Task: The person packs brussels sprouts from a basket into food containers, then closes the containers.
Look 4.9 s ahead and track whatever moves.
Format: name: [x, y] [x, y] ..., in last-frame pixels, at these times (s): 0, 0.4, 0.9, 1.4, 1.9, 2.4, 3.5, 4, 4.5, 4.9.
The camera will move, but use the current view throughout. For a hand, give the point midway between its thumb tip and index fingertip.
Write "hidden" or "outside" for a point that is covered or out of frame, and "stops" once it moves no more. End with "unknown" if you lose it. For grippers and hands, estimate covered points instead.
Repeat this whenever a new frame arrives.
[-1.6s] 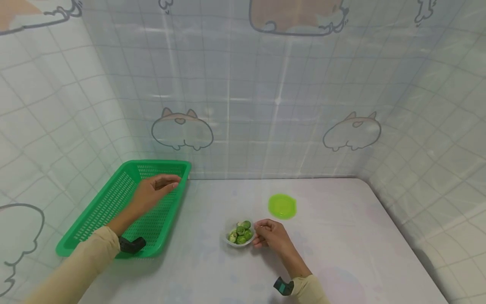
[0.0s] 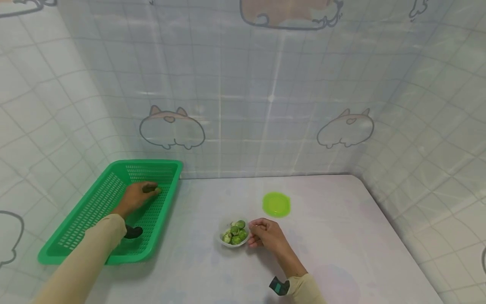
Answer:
small green brussels sprout: [157, 190] [157, 190] [157, 190] [154, 188] [154, 188] [162, 188] [202, 211] [218, 222] [226, 227] [227, 228]
left hand: [149, 190] [150, 190] [149, 190] [146, 189] [145, 190] [151, 191] [193, 213] [211, 225] [220, 229] [220, 231]

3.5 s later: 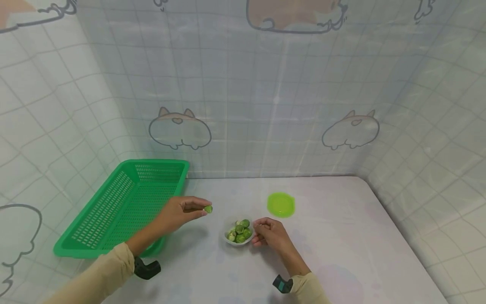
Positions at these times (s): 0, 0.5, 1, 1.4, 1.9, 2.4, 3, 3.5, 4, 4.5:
small green brussels sprout: [208, 209] [224, 220] [232, 225] [232, 226] [231, 228] [233, 229] [232, 230] [232, 230] hidden hidden
left hand: [199, 211] [217, 223] [225, 227] [225, 229] [225, 232] [224, 232] [221, 228] [235, 215] [257, 199] [257, 203]
right hand: [247, 227] [247, 227] [247, 227] [247, 226] [247, 227] [246, 228] [247, 228] [260, 220] [289, 203] [291, 209]

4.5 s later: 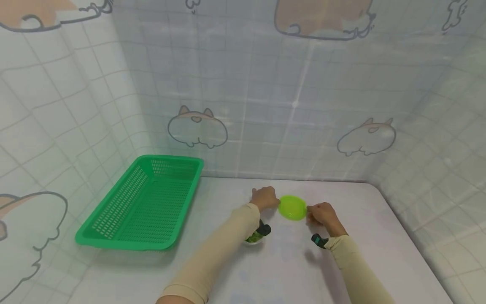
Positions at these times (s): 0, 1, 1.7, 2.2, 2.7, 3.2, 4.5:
round lime-green plastic lid: [292, 208] [286, 204] [258, 217] [250, 227] stops
left hand: [270, 205] [266, 202] [239, 218] [228, 229] [228, 234] stops
right hand: [304, 214] [295, 213] [269, 222] [259, 229] [260, 228] [258, 230] [256, 227]

